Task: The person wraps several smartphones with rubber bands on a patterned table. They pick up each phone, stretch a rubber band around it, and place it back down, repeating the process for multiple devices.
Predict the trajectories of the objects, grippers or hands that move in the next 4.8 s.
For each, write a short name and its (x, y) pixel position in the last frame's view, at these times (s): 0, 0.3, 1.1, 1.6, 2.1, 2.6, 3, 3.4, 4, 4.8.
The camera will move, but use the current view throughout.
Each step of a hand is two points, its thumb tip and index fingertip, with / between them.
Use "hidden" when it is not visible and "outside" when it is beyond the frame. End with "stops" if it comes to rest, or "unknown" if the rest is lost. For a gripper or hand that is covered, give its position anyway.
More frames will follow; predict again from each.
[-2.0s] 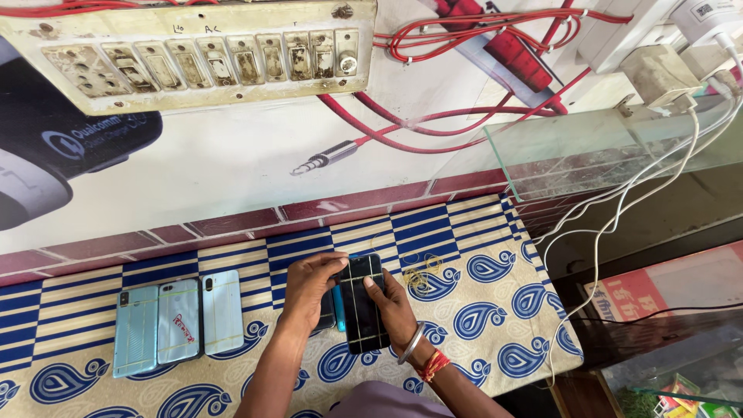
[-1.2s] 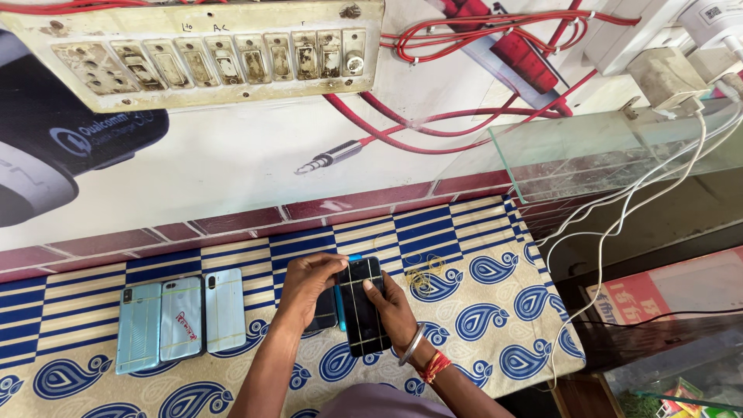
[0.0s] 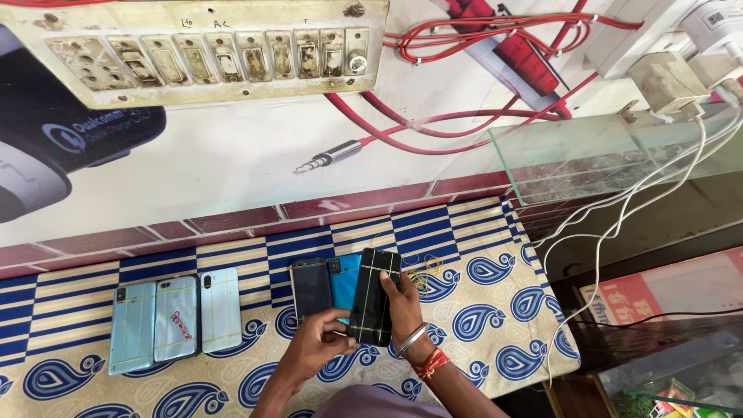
royal blue phone with rubber bands: (374, 296) (372, 294) (373, 284) (374, 286) (375, 291) (374, 288) (373, 286) (373, 289) (364, 290) (323, 305)
left hand: (353, 341)/(353, 316) (357, 341)/(354, 314) (358, 331)/(356, 305) (366, 335)/(364, 307) (384, 351)/(380, 313) (378, 350)/(387, 320) (376, 350)/(386, 320) (378, 350)/(385, 322) (368, 335)/(339, 298) (338, 341)/(315, 322)
right hand: (384, 274)/(376, 273) (382, 272)/(374, 273) (382, 261)/(375, 262) (378, 254)/(368, 265) (409, 251)/(350, 261) (409, 248)/(349, 254) (405, 245)/(347, 251) (407, 248)/(349, 254) (397, 249)/(346, 255) (328, 303)/(325, 290)

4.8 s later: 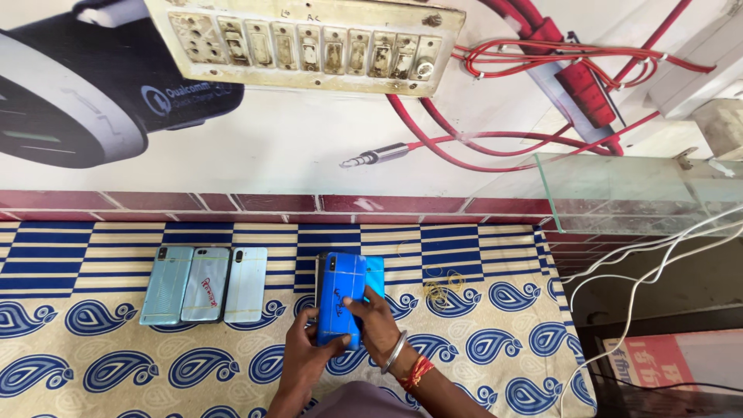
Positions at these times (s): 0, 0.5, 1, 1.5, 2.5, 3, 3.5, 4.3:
royal blue phone with rubber bands: (340, 300) (305, 298) (273, 296) (255, 284) (249, 285) stops
left hand: (348, 339)/(328, 315) (314, 328)/(293, 311) (275, 325)/(264, 304) (258, 305)/(246, 288) (244, 303)/(240, 304) (280, 302)/(278, 301) (329, 295)/(328, 285) (336, 298)/(323, 286)
right hand: (346, 299)/(344, 287) (325, 324)/(322, 305) (291, 328)/(295, 306) (274, 326)/(280, 309) (263, 331)/(270, 308) (290, 311)/(286, 307) (347, 297)/(356, 280) (358, 300)/(371, 280)

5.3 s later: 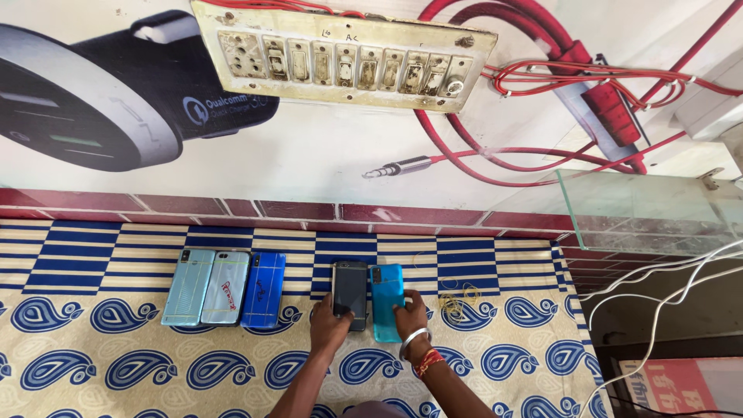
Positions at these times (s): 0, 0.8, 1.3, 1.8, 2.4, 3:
left hand: (356, 309)/(337, 289) (379, 312)/(353, 292) (364, 303)/(351, 290) (376, 291)/(379, 288) (368, 286)/(379, 285) (367, 282)/(377, 283)
right hand: (392, 299)/(401, 286) (406, 290)/(403, 291) (403, 289)/(405, 293) (393, 288)/(387, 298) (386, 289)/(383, 283) (384, 286)/(383, 280)

